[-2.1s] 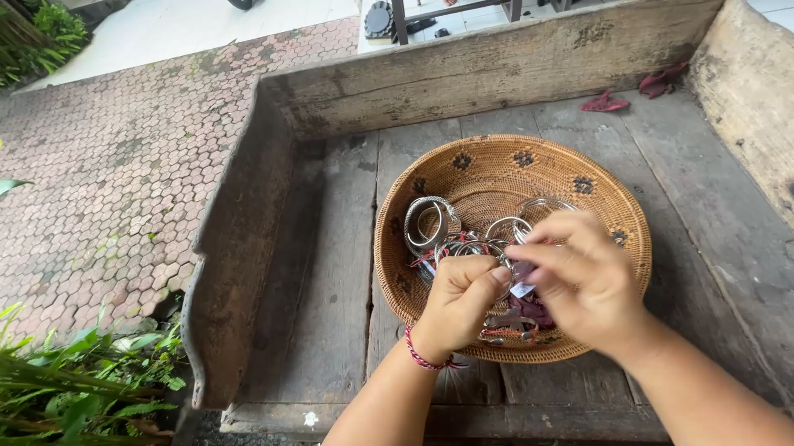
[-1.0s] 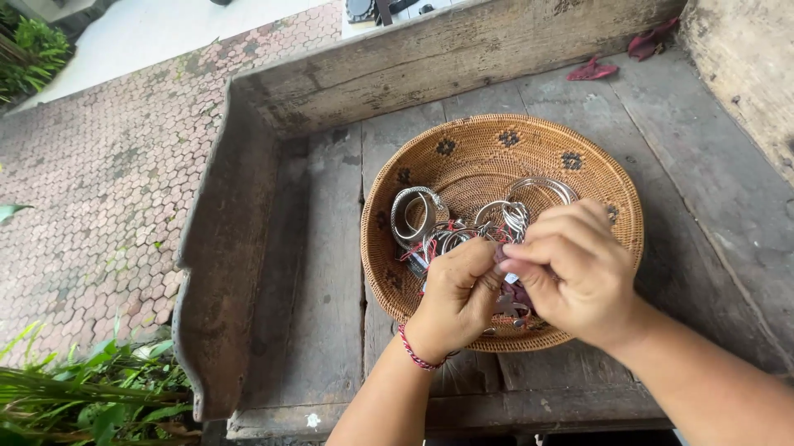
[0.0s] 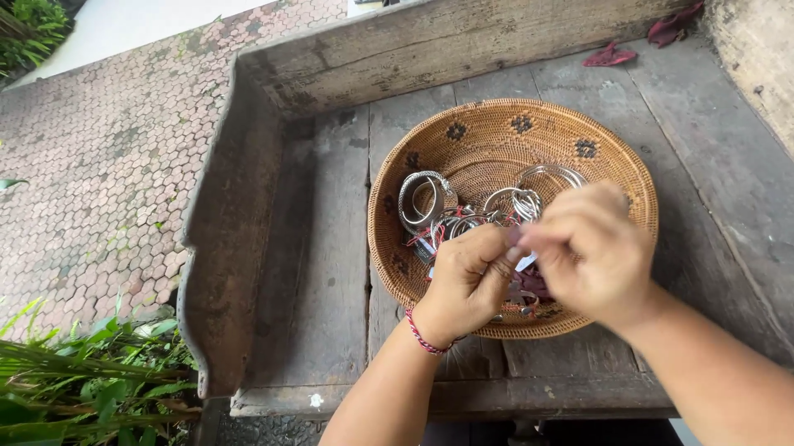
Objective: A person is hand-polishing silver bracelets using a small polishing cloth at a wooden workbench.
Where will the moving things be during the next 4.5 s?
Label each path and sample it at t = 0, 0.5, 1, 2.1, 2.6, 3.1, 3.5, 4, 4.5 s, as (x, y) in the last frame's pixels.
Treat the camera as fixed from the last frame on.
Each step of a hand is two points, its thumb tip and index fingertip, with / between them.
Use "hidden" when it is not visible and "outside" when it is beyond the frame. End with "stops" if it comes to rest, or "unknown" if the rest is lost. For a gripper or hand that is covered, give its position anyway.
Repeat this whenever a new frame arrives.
twisted silver bracelet with red thread: (517, 247) (524, 243) (546, 235) (545, 239) (521, 243) (532, 239) (519, 247) (544, 237) (517, 254)
small maroon polishing cloth: (515, 235) (529, 229) (558, 209) (561, 200) (530, 228) (554, 205) (529, 238) (566, 199) (528, 242)
right hand: (526, 241)/(533, 241) (534, 228)/(543, 236) (568, 204)/(563, 204) (565, 205)/(567, 196) (525, 240)/(529, 234) (556, 217)/(556, 215) (531, 260)/(521, 249) (578, 210)/(569, 201) (524, 268)/(525, 250)

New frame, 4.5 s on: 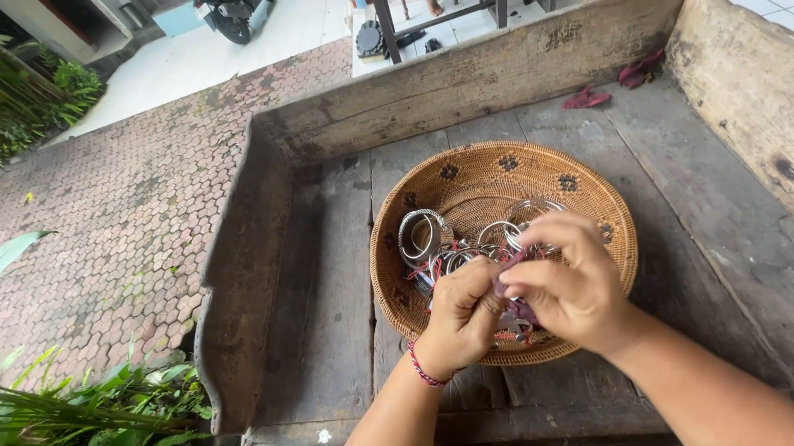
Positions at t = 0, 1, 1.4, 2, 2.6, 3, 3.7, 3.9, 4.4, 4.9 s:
twisted silver bracelet with red thread: (500, 280) (506, 274) (519, 268) (511, 272) (502, 275) (514, 268) (520, 267) (507, 279) (512, 272) (515, 274)
small maroon polishing cloth: (510, 269) (516, 262) (536, 237) (518, 256) (513, 266) (532, 240) (538, 230) (517, 264) (530, 248) (529, 252)
right hand: (508, 293)/(508, 276) (509, 283)/(511, 268) (534, 249)/(539, 241) (522, 267)/(521, 256) (519, 278)/(519, 265) (528, 245)/(535, 245) (543, 243)/(544, 234) (517, 276)/(519, 265) (525, 257)/(536, 251) (525, 255)/(533, 251)

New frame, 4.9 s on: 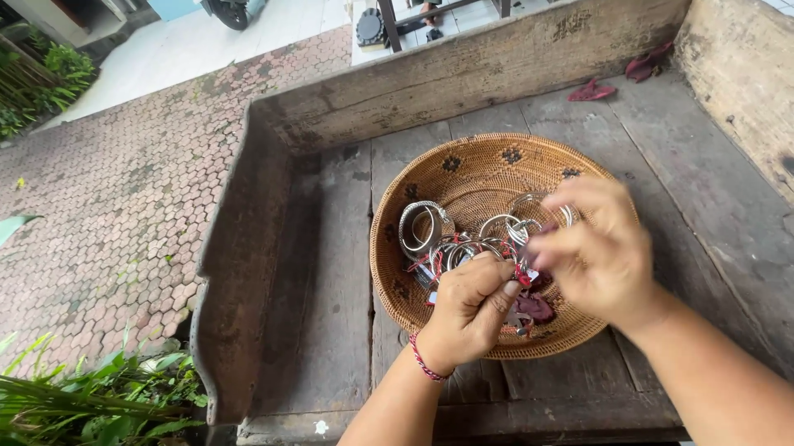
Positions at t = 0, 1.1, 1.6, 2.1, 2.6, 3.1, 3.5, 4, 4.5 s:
twisted silver bracelet with red thread: (521, 270) (522, 268) (521, 271) (510, 274) (528, 264) (503, 275) (514, 272) (508, 273) (525, 266)
small maroon polishing cloth: (536, 248) (540, 238) (535, 244) (521, 263) (547, 232) (514, 270) (529, 250) (518, 264) (542, 235)
right hand: (531, 251)/(540, 248) (534, 251)/(543, 244) (533, 258)/(536, 251) (519, 285)/(519, 273) (552, 245)/(547, 232) (510, 298)/(513, 274) (528, 259)/(532, 254) (521, 282)/(521, 268) (548, 244)/(546, 235)

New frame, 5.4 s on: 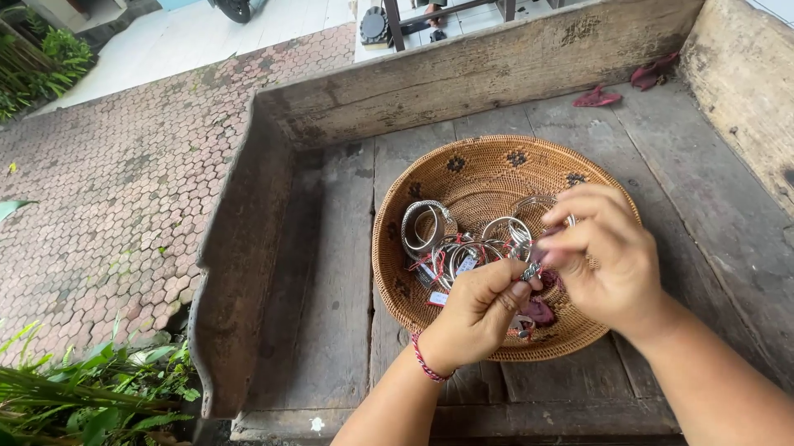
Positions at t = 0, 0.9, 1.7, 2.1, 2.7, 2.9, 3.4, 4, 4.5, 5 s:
twisted silver bracelet with red thread: (530, 271) (523, 279) (540, 276) (538, 276) (533, 274) (513, 279) (534, 269) (534, 270) (515, 279) (535, 264)
small maroon polishing cloth: (543, 244) (535, 268) (552, 238) (552, 239) (546, 240) (524, 270) (546, 237) (547, 236) (526, 270) (574, 237)
left hand: (525, 285)/(537, 290) (523, 288)/(536, 290) (524, 295)/(531, 298) (528, 293)/(539, 295) (526, 292)/(536, 297) (525, 285)/(543, 266) (525, 287)/(525, 301) (525, 286)/(524, 302) (524, 284)/(519, 304) (506, 277)/(531, 268)
right hand: (546, 260)/(549, 246) (538, 282)/(542, 272) (563, 251)/(560, 246) (562, 257)/(560, 247) (546, 251)/(555, 248) (528, 289)/(526, 277) (551, 251)/(554, 241) (555, 247)/(555, 237) (526, 291)/(535, 276) (586, 238)/(587, 233)

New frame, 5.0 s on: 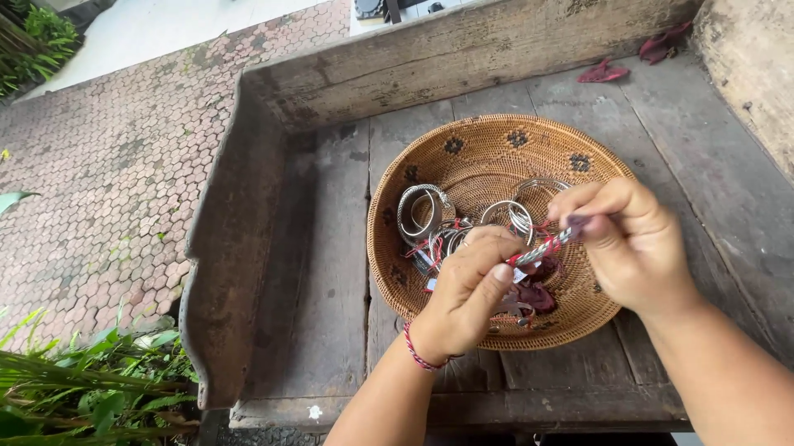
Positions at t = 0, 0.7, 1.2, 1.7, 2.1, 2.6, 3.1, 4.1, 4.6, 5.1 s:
twisted silver bracelet with red thread: (536, 253) (522, 255) (530, 253) (521, 258) (511, 260) (537, 249) (517, 259) (517, 260) (532, 249) (518, 260)
small maroon polishing cloth: (577, 224) (541, 244) (547, 231) (534, 247) (520, 257) (559, 216) (526, 254) (529, 248) (556, 221) (529, 250)
left hand: (505, 268)/(531, 257) (519, 267)/(517, 283) (520, 271)/(524, 283) (517, 267)/(522, 274) (516, 268)/(538, 250) (523, 274)/(519, 289) (522, 270)/(523, 287) (521, 268)/(520, 286) (522, 272)/(523, 286) (518, 270)/(529, 275)
right hand: (589, 225)/(591, 220) (544, 246)/(548, 255) (548, 232)/(556, 236) (539, 255)/(538, 257) (523, 276)/(522, 258) (559, 231)/(568, 218) (527, 274)/(526, 260) (524, 269)/(527, 253) (551, 232)/(564, 226) (533, 263)/(534, 251)

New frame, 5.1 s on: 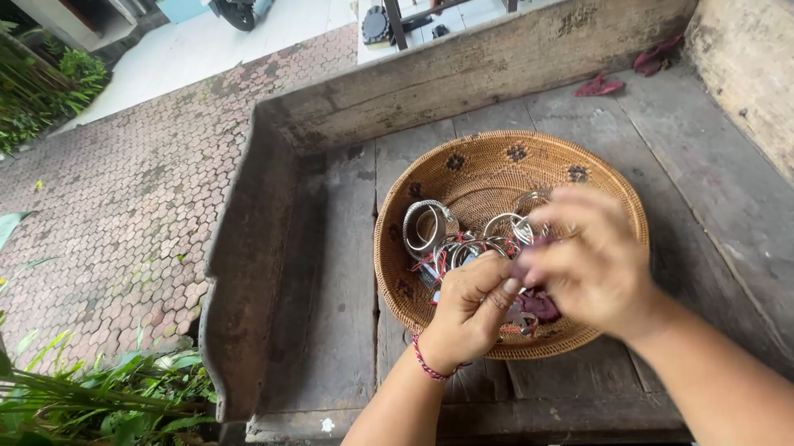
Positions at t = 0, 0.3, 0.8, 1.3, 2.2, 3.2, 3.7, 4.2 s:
twisted silver bracelet with red thread: (515, 270) (509, 271) (534, 258) (512, 272) (516, 268) (509, 269) (532, 261) (510, 272)
small maroon polishing cloth: (525, 260) (519, 267) (551, 225) (523, 262) (529, 257) (519, 265) (552, 228) (521, 265)
left hand: (514, 280)/(527, 285) (514, 281)/(529, 282) (519, 282)/(524, 295) (516, 281)/(522, 293) (517, 280)/(524, 286) (518, 281)/(530, 283) (519, 282)/(528, 291) (515, 280)/(515, 297)
right hand: (529, 273)/(530, 261) (518, 289)/(523, 272) (559, 239)/(561, 226) (522, 287)/(521, 268) (529, 269)/(535, 271) (523, 287)/(521, 270) (558, 238)/(561, 226) (524, 282)/(523, 269)

